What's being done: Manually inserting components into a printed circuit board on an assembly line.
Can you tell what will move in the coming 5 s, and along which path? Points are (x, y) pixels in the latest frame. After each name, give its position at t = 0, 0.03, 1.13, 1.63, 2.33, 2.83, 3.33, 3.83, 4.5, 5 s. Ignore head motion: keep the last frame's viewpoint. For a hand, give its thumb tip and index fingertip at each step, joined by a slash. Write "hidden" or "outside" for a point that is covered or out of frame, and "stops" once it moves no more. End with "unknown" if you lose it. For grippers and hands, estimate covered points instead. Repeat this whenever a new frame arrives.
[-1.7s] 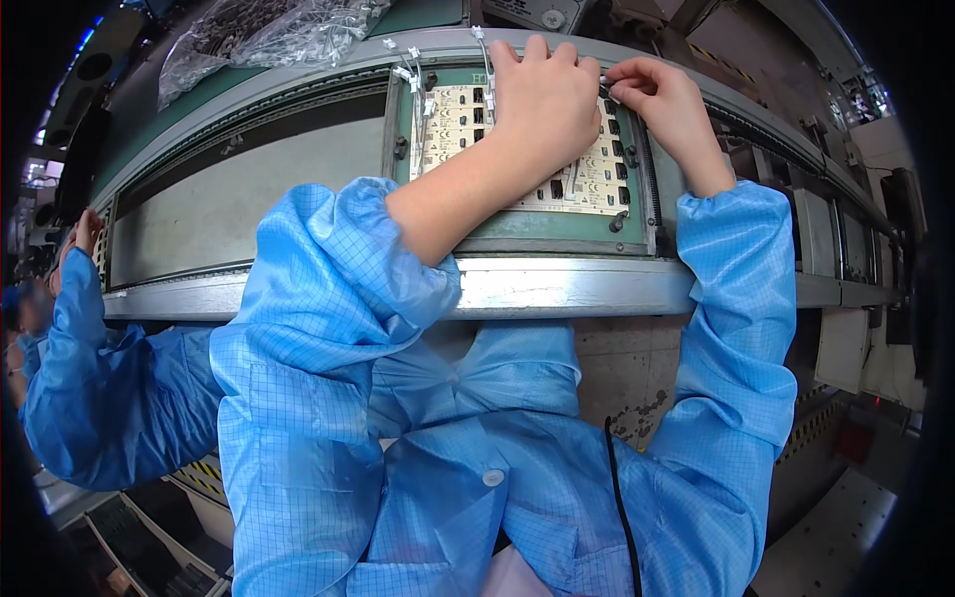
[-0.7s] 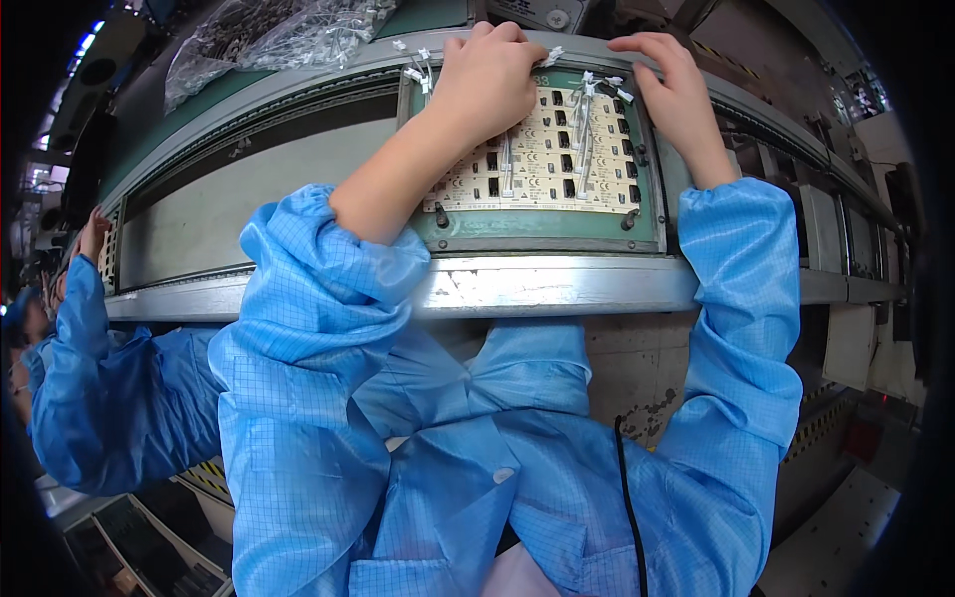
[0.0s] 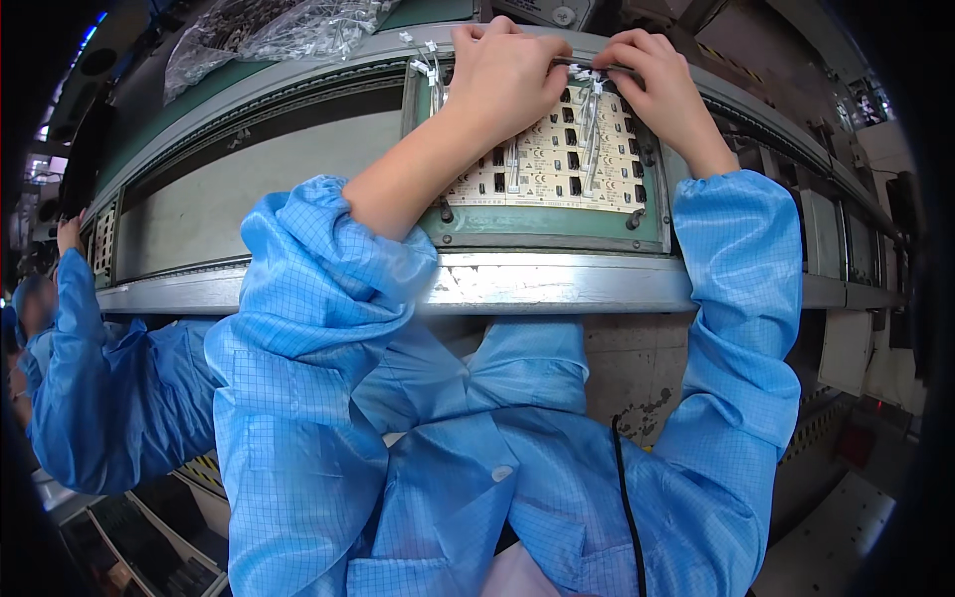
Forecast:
green carrier with wired circuit board: (540, 149) (540, 149) (540, 149) (540, 149) (540, 149) (540, 151) (521, 142) (531, 130) (542, 126) (749, 179)
left hand: (543, 71)/(558, 61) (546, 69)/(558, 59) (437, 45)/(413, 45) (452, 54)/(460, 46) (439, 68)/(455, 65) (442, 79)/(463, 68) (406, 84)/(429, 75) (373, 46)/(395, 32) (381, 44)/(400, 31) (367, 61)/(384, 50)
right hand: (619, 71)/(601, 58) (617, 73)/(600, 60) (625, 61)/(598, 48) (623, 63)/(599, 53) (603, 36)/(582, 29) (594, 30)/(572, 23) (560, 50)/(540, 33) (415, 142)/(440, 58) (447, 116)/(455, 31) (676, 147)/(720, 81)

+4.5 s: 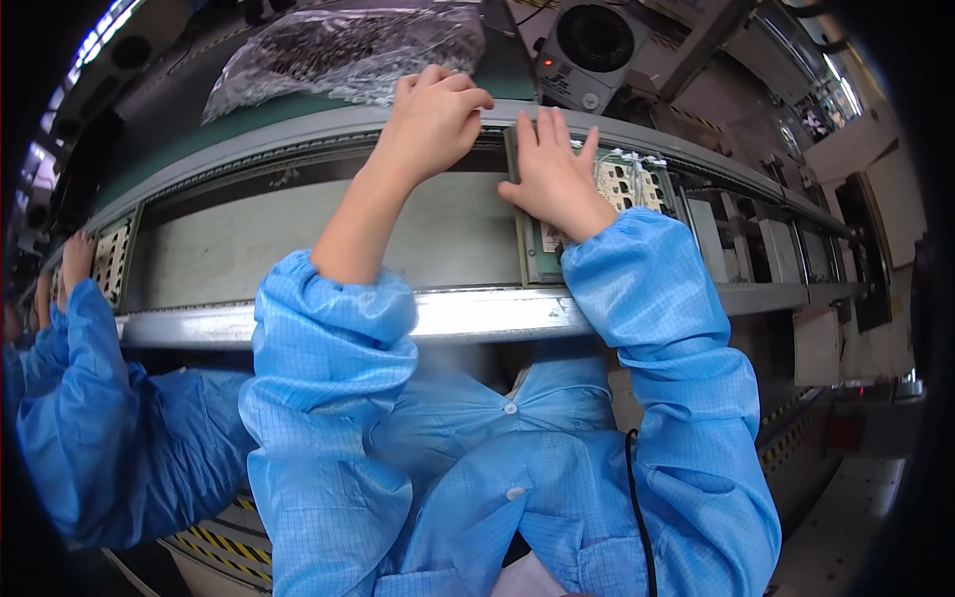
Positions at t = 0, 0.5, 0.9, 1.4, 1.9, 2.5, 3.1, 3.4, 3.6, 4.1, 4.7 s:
green carrier with wired circuit board: (597, 200) (722, 226) (775, 238) (807, 242) (806, 233) (822, 241) (822, 241) (822, 241) (822, 241) (822, 241) hidden
grey wire with white connector: hidden hidden hidden hidden hidden hidden hidden outside (501, 113) (548, 128) (560, 148)
left hand: (469, 115)/(484, 106) (453, 127)/(466, 120) (426, 135)/(439, 124) (270, 135)/(274, 122) (241, 192)/(224, 167) (166, 235)/(151, 220) (161, 246)/(148, 237) (171, 244)/(156, 237) (168, 252)/(145, 247) (149, 256)/(125, 252) (165, 257)/(133, 251)
right hand: (504, 185)/(518, 112) (665, 208)/(698, 153) (749, 227)/(786, 210) (787, 241)/(816, 237) (761, 168)/(768, 152) (391, 40)/(375, 32) (344, 9)/(346, 7) (429, 6)/outside (514, 75)/(512, 76) (578, 132)/(560, 131) (580, 151)/(573, 152)

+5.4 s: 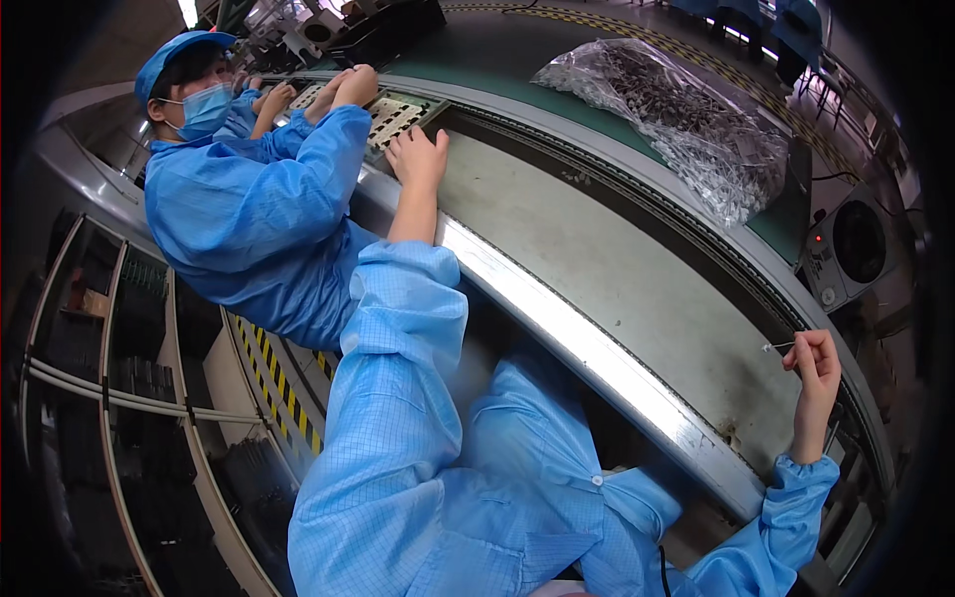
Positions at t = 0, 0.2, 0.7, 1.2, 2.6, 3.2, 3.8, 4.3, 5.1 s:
grey wire with white connector: (780, 346) (778, 344) (777, 347) (774, 352) (785, 355) (786, 361) (797, 352) (810, 354) (817, 306)
left hand: (442, 133)/(415, 128) (442, 133)/(419, 125) (453, 134)/(441, 123) (453, 142)/(454, 132) (672, 103)/(675, 97) (708, 195)/(708, 175) (801, 161)/(799, 156) (791, 157)/(785, 150) (547, 62)/(545, 59)
right hand: (801, 337)/(795, 341) (797, 337)/(792, 342) (796, 337)/(794, 346) (793, 341)/(790, 344) (786, 364)/(788, 362) (792, 352)/(792, 356) (797, 346)/(799, 348) (804, 358)/(809, 357) (806, 342)/(808, 336)

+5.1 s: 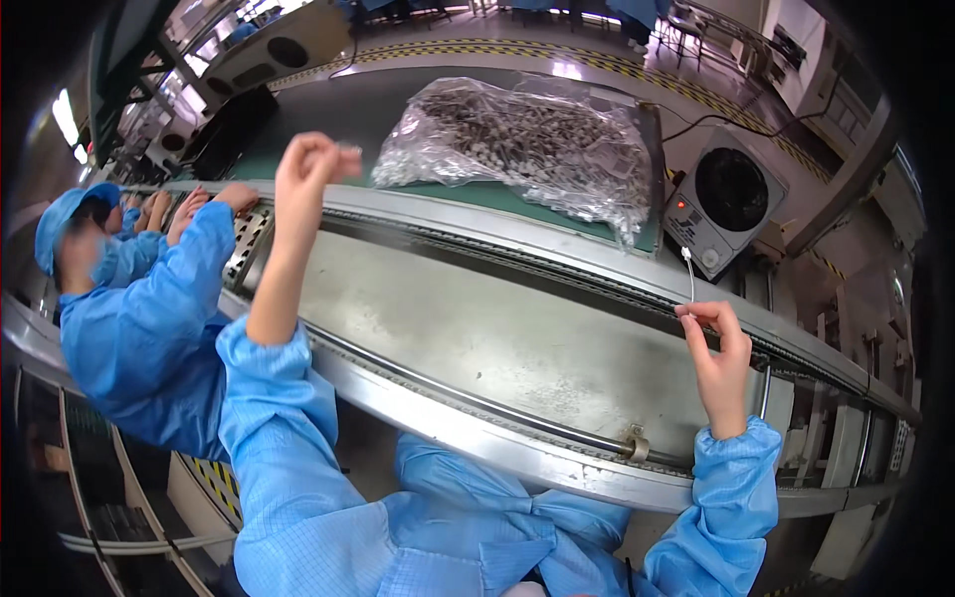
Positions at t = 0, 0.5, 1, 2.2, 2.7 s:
green carrier with unwired circuit board: (246, 246) (246, 246) (246, 246) (282, 249) (554, 361)
grey wire with white connector: (691, 279) (695, 277) (694, 276) (698, 278) (743, 253)
grey wire with white connector: (343, 149) (280, 279) (299, 271) (339, 292) hidden
left hand: (334, 148)/(335, 145) (282, 280)/(276, 278) (288, 278)/(282, 275) (313, 260)/(307, 262) (642, 424)/(653, 379)
right hand: (688, 319)/(689, 313) (701, 302)/(699, 300) (704, 304)/(701, 302) (709, 299)/(705, 298) (744, 287)/(742, 278)

